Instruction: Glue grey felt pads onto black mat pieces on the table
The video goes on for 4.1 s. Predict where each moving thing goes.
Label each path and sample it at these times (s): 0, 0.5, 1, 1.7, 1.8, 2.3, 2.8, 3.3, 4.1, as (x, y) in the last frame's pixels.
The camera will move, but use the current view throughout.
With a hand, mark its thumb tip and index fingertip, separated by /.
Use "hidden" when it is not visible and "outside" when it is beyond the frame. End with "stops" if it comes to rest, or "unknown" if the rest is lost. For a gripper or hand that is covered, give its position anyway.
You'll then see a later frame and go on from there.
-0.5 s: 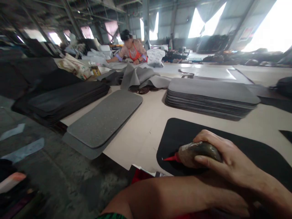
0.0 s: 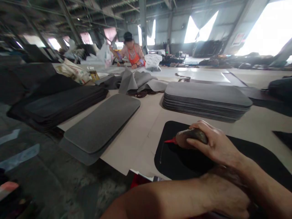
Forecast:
glue bottle with red nozzle: (188, 139) (187, 122) (211, 122) outside outside outside outside outside (209, 178)
right hand: (189, 138)/(191, 132) (188, 120)/(191, 117) (212, 121)/(214, 116) outside outside outside unknown

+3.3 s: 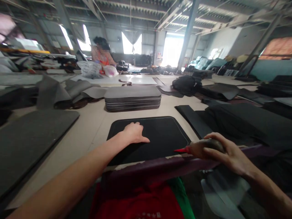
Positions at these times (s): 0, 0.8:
glue bottle with red nozzle: (204, 149) (137, 146)
left hand: (149, 141)/(141, 132) (131, 130)/(137, 129)
right hand: (204, 148)/(205, 142) (139, 147)/(140, 140)

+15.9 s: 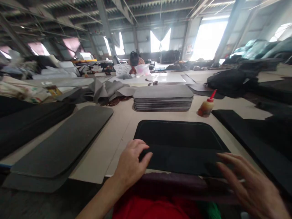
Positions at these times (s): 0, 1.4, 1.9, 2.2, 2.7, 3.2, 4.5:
glue bottle with red nozzle: (206, 108) (206, 108) (196, 117) (190, 123) (176, 136) (155, 153) (149, 148)
right hand: (221, 167)/(219, 156) (224, 146)/(225, 134) unknown

